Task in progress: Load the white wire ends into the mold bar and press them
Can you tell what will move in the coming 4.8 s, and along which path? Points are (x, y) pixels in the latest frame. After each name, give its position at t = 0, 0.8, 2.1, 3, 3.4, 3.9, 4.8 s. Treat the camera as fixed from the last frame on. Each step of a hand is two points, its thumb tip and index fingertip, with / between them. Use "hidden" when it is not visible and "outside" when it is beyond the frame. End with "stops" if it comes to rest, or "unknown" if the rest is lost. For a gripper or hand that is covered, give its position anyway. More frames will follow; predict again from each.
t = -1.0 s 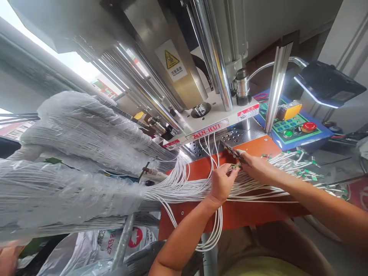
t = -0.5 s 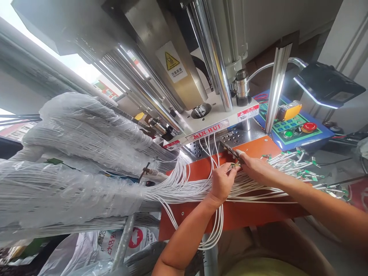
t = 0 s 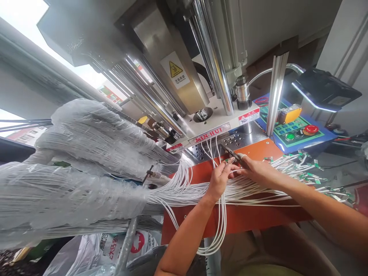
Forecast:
left hand: (231, 164)/(234, 161) (233, 167)/(233, 168) (222, 164)/(224, 162) (230, 160)/(232, 160) (228, 160)/(231, 160) (229, 159)/(231, 158) (201, 158)/(200, 154)

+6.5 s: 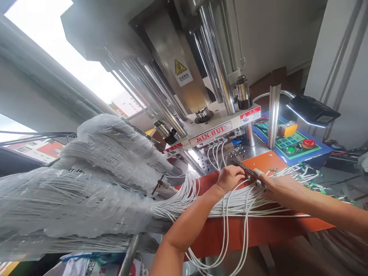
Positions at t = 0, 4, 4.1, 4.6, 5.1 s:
metal mold bar: (247, 169) (263, 185) (263, 185) (263, 185) (253, 178)
metal mold bar: (215, 144) (267, 153) (264, 154) (252, 159) (252, 161)
small bunch of white wires: (217, 157) (180, 174) (181, 175) hidden hidden
left hand: (245, 176)/(244, 176) (165, 163)/(159, 164) (162, 167)/(156, 167) (245, 178)/(249, 165) (243, 178)/(245, 169)
right hand: (266, 191)/(256, 172) (285, 157)/(287, 159) (281, 156)/(282, 159) (263, 162)/(262, 161) (267, 189)/(255, 174)

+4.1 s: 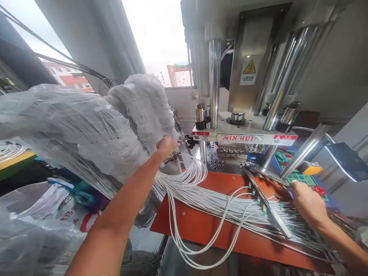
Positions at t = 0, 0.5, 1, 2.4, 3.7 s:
metal mold bar: (266, 203) (266, 203) (260, 195) (232, 150) (231, 149)
metal mold bar: (274, 180) (259, 180) stops
small bunch of white wires: (225, 234) (225, 234) (230, 236) (225, 183) (225, 183)
left hand: (181, 145)/(176, 143) (250, 191)/(259, 182) (248, 191)/(253, 184) (220, 146)/(222, 144) (223, 156)/(229, 152)
right hand: (293, 189)/(292, 192) (271, 187)/(269, 185) (267, 211)/(262, 193) (244, 151)/(238, 150) (242, 154)/(231, 148)

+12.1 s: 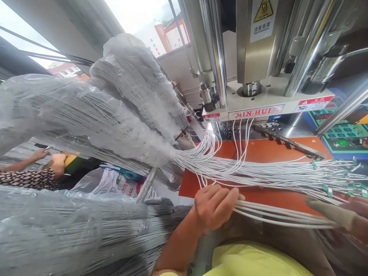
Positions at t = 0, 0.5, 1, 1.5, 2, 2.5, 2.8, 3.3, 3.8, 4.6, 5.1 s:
metal mold bar: (287, 143) (287, 143) (287, 143) (288, 137) (283, 136) (276, 151) (275, 151) (276, 150) (279, 151) stops
small bunch of white wires: (276, 215) (258, 214) (252, 218) (265, 206) (255, 206) (253, 211) (256, 212) (254, 210) (258, 208) (255, 210) (254, 212)
left hand: (238, 201)/(241, 196) (253, 237)/(251, 202) (286, 184)/(290, 192) (287, 164)/(283, 167) (277, 157)/(274, 161) (280, 166)/(277, 165) (277, 169)/(283, 169) (275, 167)/(282, 165) (273, 154)/(273, 156) (266, 161)/(272, 161) (267, 159)/(272, 158)

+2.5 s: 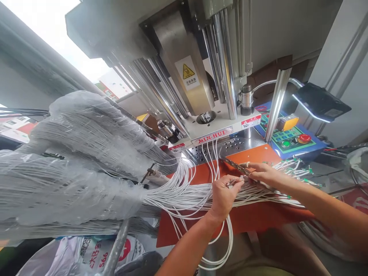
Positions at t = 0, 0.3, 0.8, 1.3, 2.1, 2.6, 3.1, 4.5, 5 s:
left hand: (243, 182)/(242, 181) (243, 185)/(247, 183) (240, 183)/(246, 180) (234, 172)/(238, 172) (233, 179)/(237, 178) (234, 176)/(237, 174) (226, 179)/(227, 172) (229, 172)/(232, 172) (231, 170)/(232, 170)
right hand: (249, 178)/(240, 171) (247, 179)/(236, 169) (245, 177)/(237, 171) (241, 180)/(235, 169) stops

